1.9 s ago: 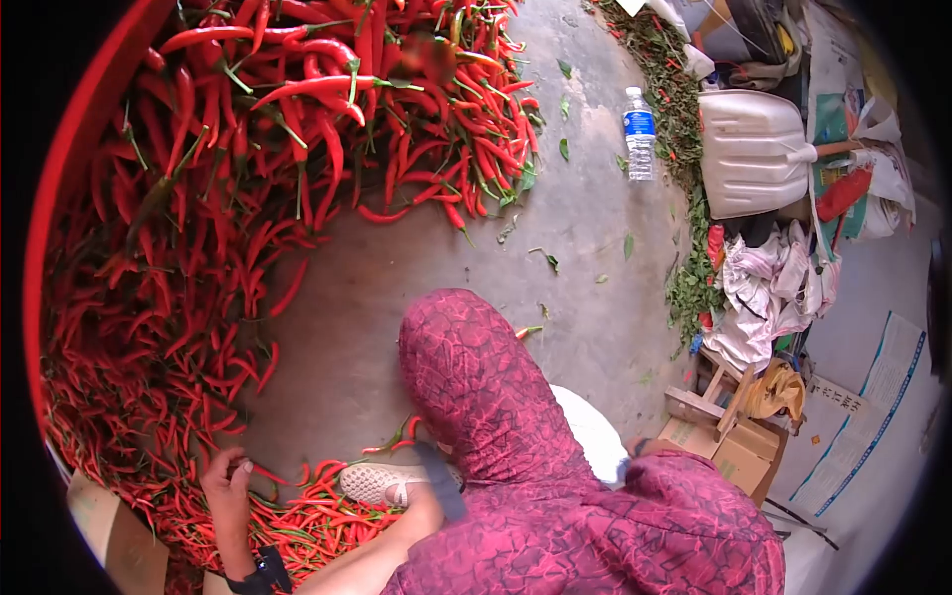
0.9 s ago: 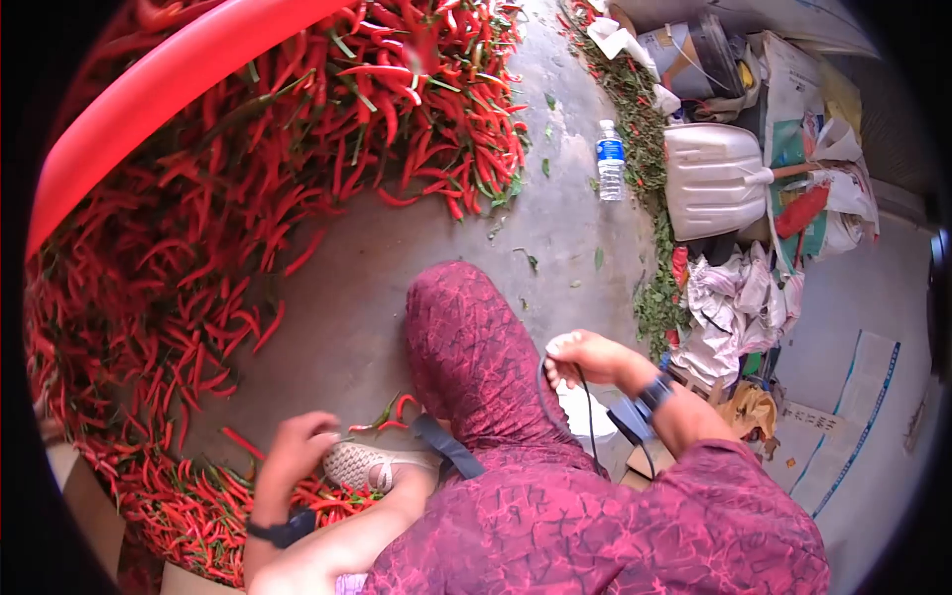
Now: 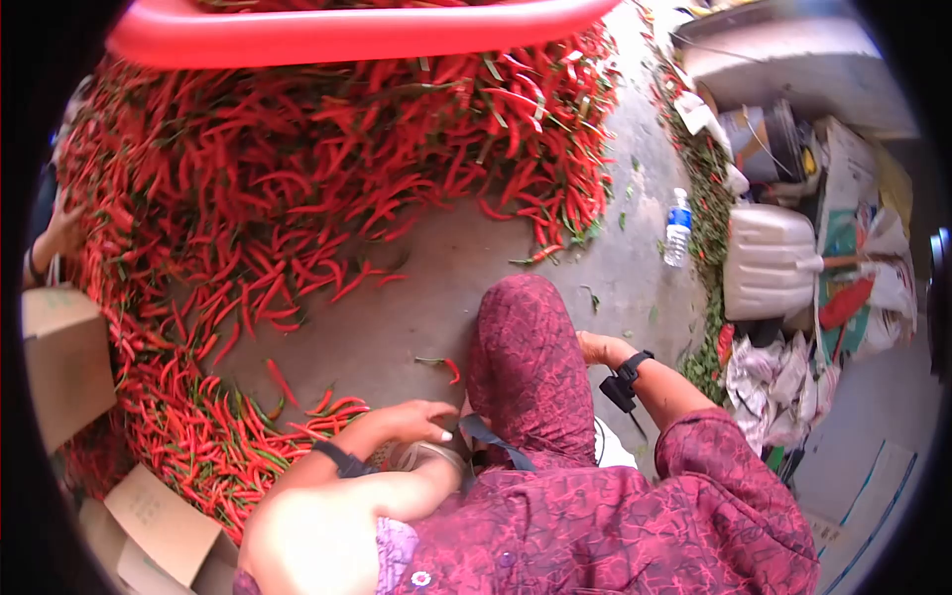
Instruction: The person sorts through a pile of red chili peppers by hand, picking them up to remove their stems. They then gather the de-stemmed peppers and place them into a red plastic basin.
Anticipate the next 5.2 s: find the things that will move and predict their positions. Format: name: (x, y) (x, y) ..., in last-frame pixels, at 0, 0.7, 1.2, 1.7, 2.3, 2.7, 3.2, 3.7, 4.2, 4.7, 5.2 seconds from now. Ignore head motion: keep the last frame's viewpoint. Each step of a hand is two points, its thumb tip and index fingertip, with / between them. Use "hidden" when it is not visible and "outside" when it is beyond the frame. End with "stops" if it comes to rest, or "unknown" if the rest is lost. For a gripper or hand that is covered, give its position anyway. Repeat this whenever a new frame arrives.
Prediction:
curved red chili with green stem: (451, 369) (427, 296) stops
left hand: (447, 430)/(454, 407) (375, 389)/(372, 379) (311, 438)/(299, 434) (335, 483)/(302, 470) (312, 573)/(292, 574) (334, 399)/(325, 383) (305, 449)/(293, 449) (323, 477)/(315, 484) (398, 523)/(394, 520) (369, 465)/(362, 455) (291, 470)/(277, 452)
right hand: (555, 361)/(556, 361) (578, 326)/(584, 326) (592, 322)/(598, 318) (596, 321)/(598, 320) (595, 323)/(595, 319) (592, 317)/(581, 303) (601, 322)/(578, 307) (589, 319)/(577, 310) (587, 320)/(583, 311) (600, 308)/(596, 306) (749, 61)/(722, 49)

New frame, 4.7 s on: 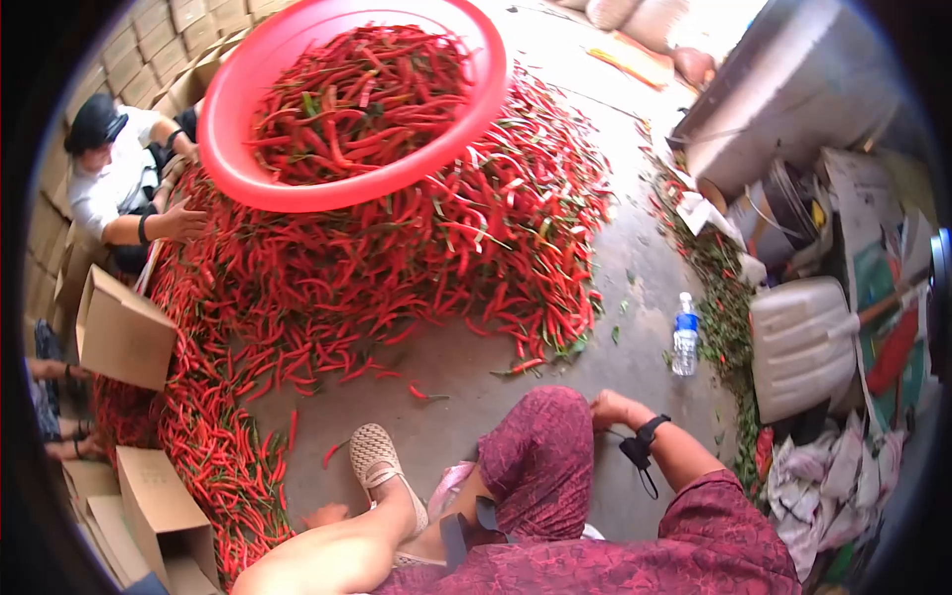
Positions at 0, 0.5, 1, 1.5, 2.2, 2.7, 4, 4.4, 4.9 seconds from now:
large bunch of red chilies: (543, 283) (543, 283) (532, 243) (522, 246) (420, 340) (412, 365) (412, 365) (424, 337) (389, 390)
left hand: (346, 523)/(343, 514) (252, 441)/(250, 428) (294, 418)/(295, 401) (391, 293)/(391, 282) (375, 356)/(354, 328) (324, 426)/(306, 409) (364, 458)/(364, 447) (362, 427)/(346, 402) (362, 454)/(361, 437)
right hand: (590, 418)/(588, 417) (620, 123)/(605, 126) (552, 167)/(565, 170) (547, 200)/(545, 198) (440, 356)/(444, 341) (564, 324)/(584, 308) (638, 360)/(648, 353) (425, 368)/(445, 320) (435, 396)/(429, 368)

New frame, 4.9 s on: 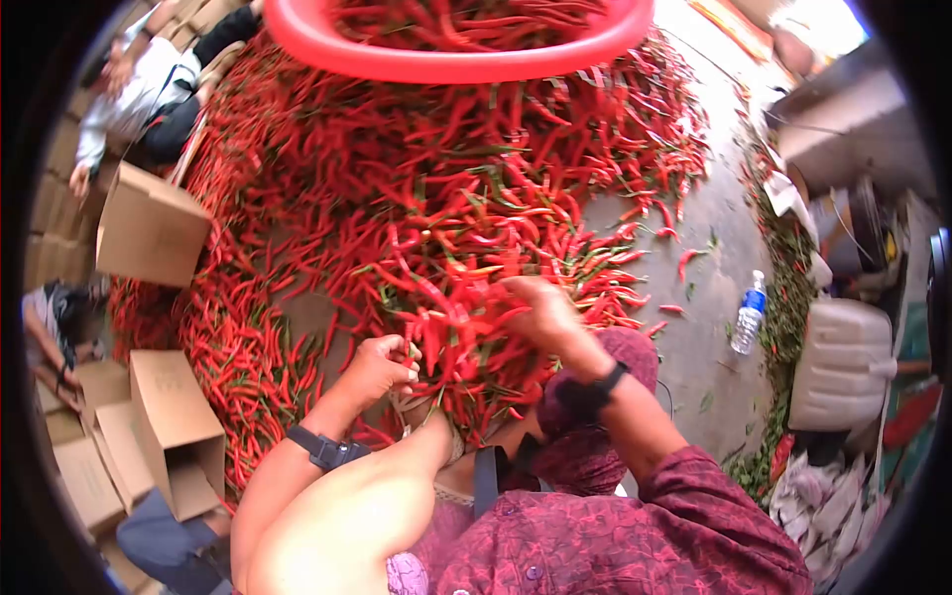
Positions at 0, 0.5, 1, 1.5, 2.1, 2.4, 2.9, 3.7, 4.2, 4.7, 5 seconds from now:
large bunch of red chilies: (469, 305) (461, 299) (461, 299) (461, 299) (461, 299) (461, 299) (461, 299) (461, 299) (461, 299) (463, 311) (424, 291)
left hand: (412, 372)/(413, 352) (346, 330)/(350, 320) (381, 286)/(377, 293) (339, 313)/(342, 318) (399, 364)/(408, 371) (387, 349)/(393, 337) (344, 379)/(341, 374) (383, 358)/(385, 366) (373, 361)/(365, 343) (401, 344)/(370, 289) (388, 294)/(359, 254)
right hand: (506, 317)/(505, 284) (561, 278)/(556, 257) (506, 278)/(508, 250) (466, 251)/(465, 247) (393, 351)/(389, 355) (392, 369)/(389, 362) (357, 313)/(354, 304) (443, 407)/(443, 403) (658, 338)/(673, 318) (510, 316)/(543, 269) (451, 320)/(479, 245)

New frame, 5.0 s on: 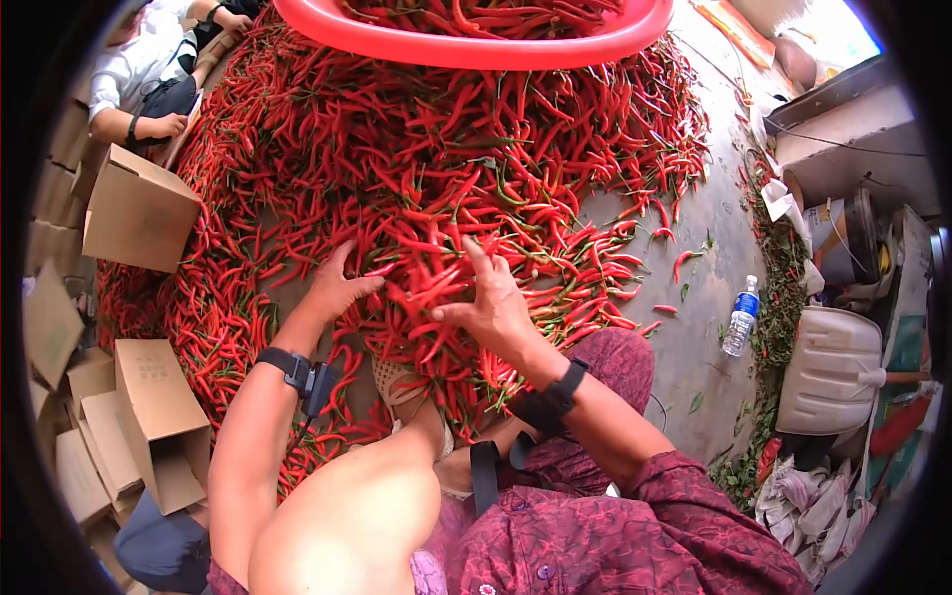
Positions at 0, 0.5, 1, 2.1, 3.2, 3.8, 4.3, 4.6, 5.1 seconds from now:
large bunch of red chilies: (419, 283) (364, 300) (340, 342) (353, 332) (332, 341) (279, 376) (258, 395) stops
red chili pepper: hidden hidden hidden hidden hidden hidden (285, 357) (285, 337) (257, 353)
left hand: (381, 285)/(351, 242) (336, 311)/(340, 294) (294, 361)/(298, 349) (312, 325)/(316, 314) (330, 348)/(329, 305) (284, 390)/(275, 361) (286, 368)/(275, 319) (284, 360)/(283, 331) (241, 354)/(248, 358)
right hand: (446, 313)/(477, 237) (375, 325)/(361, 270) (403, 403)/(388, 391) (425, 327)/(426, 295) (353, 354)/(349, 299) (351, 422)/(320, 395) (306, 350)/(297, 339) (311, 339)/(308, 338) (344, 363)/(328, 342)

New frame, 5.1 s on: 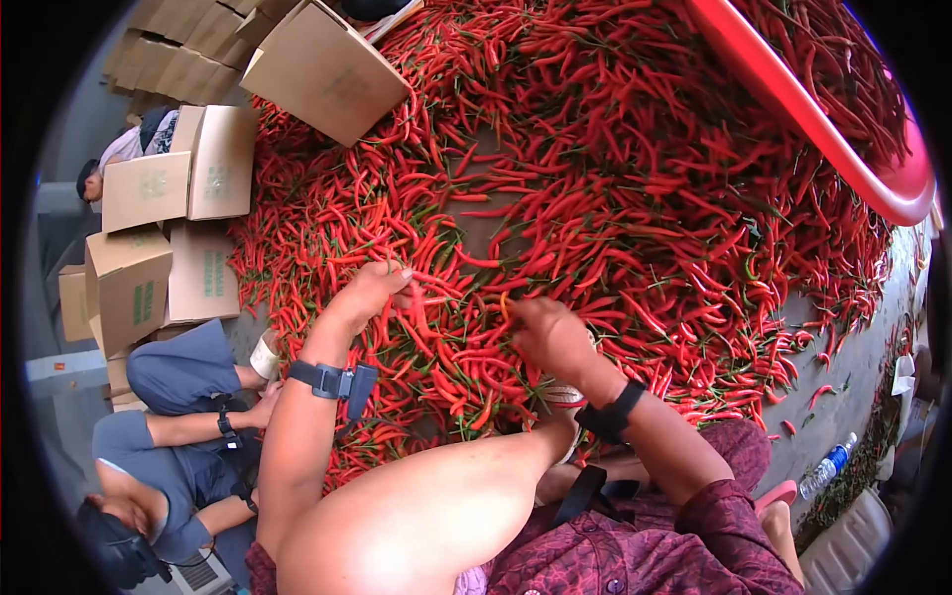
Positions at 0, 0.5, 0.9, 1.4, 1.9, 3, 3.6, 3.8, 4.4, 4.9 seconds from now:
left hand: (409, 273)/(412, 279) (435, 294)/(431, 268) (509, 402)/(528, 360) (449, 390)/(443, 366) (484, 303)/(480, 283) (506, 322)/(519, 314) (509, 303)/(524, 278) (502, 314)/(515, 289) (507, 305)/(511, 284) (504, 263)/(499, 245)
right hand: (521, 337)/(515, 307) (575, 413)/(565, 388) (638, 417)/(633, 387) (653, 386)/(641, 357) (645, 325)/(636, 291) (667, 326)/(689, 297) (563, 235)/(564, 231) (553, 242)/(554, 238) (571, 242)/(570, 230) (845, 125)/(802, 103)

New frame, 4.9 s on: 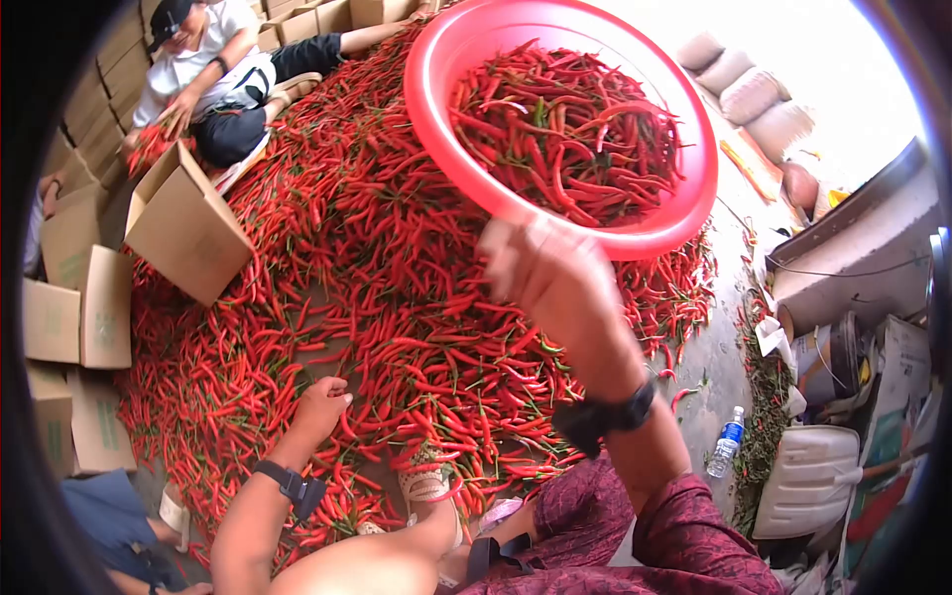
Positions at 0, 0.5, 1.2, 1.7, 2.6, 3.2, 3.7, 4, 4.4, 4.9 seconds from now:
handful of red chilies: hidden (436, 358) (432, 361) (424, 371) (334, 426) (361, 417) stops
left hand: (348, 397)/(342, 383) (357, 350)/(345, 336) (380, 335)/(366, 330) (405, 340)/(387, 340) (306, 432)/(311, 428) (370, 444)/(368, 394) (381, 487)/(400, 442) (361, 477)/(374, 450) (346, 489)/(350, 468) (325, 378)/(318, 368)
right hand: (539, 233)/(505, 232) (485, 355)/(505, 311) (487, 374)/(507, 345) (450, 374)/(464, 334) (372, 483)/(335, 458) (523, 421)/(528, 375) (504, 435)/(501, 386) (499, 425)/(499, 384) (418, 433)/(403, 396) (436, 439)/(431, 416)

